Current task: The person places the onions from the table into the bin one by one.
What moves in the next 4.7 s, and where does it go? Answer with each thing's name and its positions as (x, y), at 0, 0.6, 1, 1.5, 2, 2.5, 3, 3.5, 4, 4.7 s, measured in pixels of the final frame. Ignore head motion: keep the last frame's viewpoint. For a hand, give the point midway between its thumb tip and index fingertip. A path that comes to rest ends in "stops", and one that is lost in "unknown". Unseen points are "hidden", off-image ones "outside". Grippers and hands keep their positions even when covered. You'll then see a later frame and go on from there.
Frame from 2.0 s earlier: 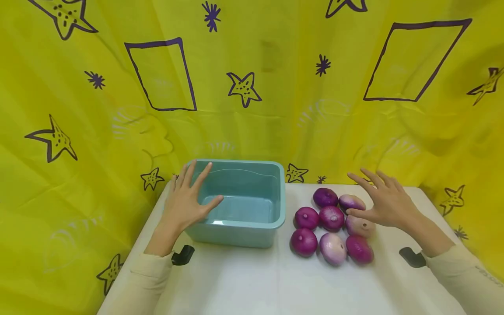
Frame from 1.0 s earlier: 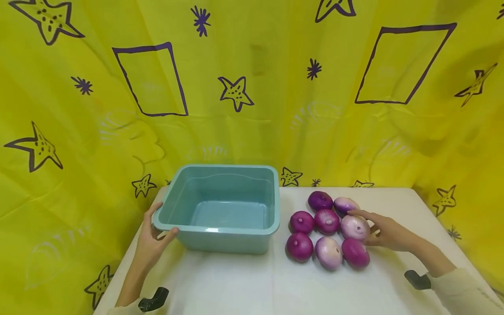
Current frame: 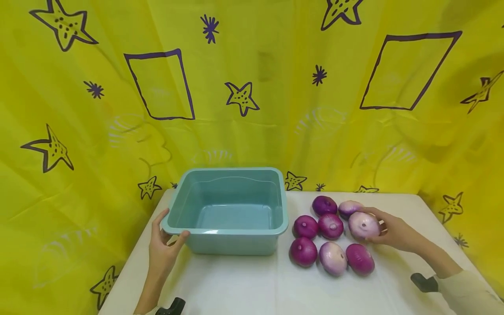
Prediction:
pale purple onion: (364, 227) (366, 185) (364, 168) (359, 165) (330, 163) (278, 166) (249, 173) (228, 183) (237, 215) (237, 215)
right hand: (367, 226) (371, 186) (369, 168) (364, 164) (333, 161) (280, 166) (249, 172) (230, 183) (229, 183) (265, 168)

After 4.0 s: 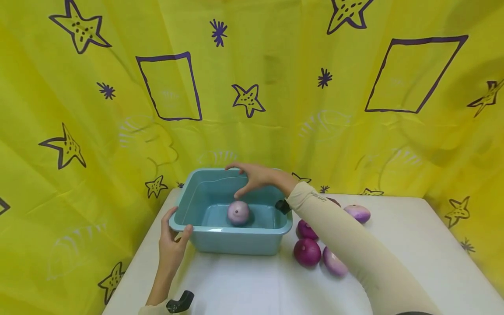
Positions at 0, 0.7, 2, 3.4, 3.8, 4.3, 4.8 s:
purple and white onion: (358, 214) (358, 214) (358, 214) (359, 210) (363, 190) (363, 163) (352, 160)
right hand: (234, 183) (270, 168) (356, 201) (362, 210) (367, 190) (368, 163) (357, 160)

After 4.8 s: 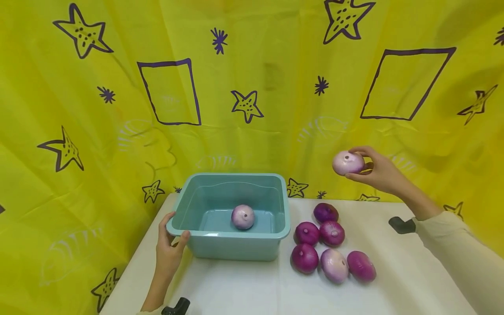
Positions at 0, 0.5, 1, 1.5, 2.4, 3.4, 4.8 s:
purple and white onion: (348, 164) (309, 157) (261, 162) (228, 182) (208, 218) stops
right hand: (353, 165) (313, 159) (264, 165) (230, 184) (222, 191) (281, 175) (339, 229)

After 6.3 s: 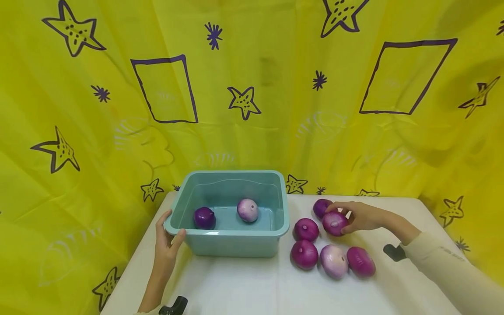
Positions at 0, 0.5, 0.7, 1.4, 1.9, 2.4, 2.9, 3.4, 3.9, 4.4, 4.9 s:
magenta onion: (335, 223) (339, 191) (339, 175) (342, 151) (325, 150) (279, 157) (243, 171) (230, 188) (226, 196) (221, 222) (221, 222)
right hand: (338, 224) (343, 192) (344, 176) (348, 151) (329, 151) (282, 157) (245, 172) (231, 189) (226, 188) (231, 184) (267, 174)

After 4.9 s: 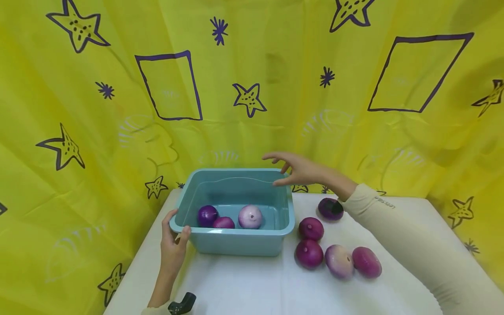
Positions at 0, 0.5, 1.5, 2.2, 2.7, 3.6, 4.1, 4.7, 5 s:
dark purple onion: (330, 209) (330, 209) (330, 209) (329, 210) (330, 210) (335, 177) (341, 151) (335, 146) (313, 148)
right hand: (272, 173) (316, 174) (333, 200) (331, 211) (331, 211) (340, 179) (344, 153) (337, 148) (316, 149)

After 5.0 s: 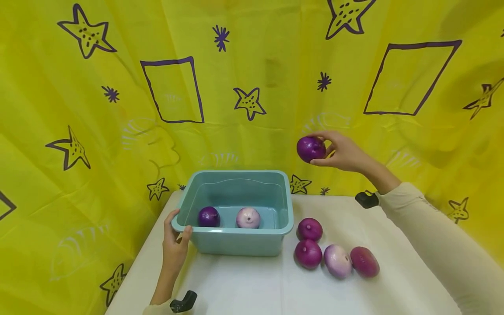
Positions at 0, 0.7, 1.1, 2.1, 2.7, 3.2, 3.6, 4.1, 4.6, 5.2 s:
dark purple onion: (311, 149) (257, 160) (239, 173) (227, 190) (238, 214) stops
right hand: (314, 151) (259, 162) (240, 176) (228, 191) (229, 187) (258, 181) (294, 186) (333, 203) (356, 230) (364, 257)

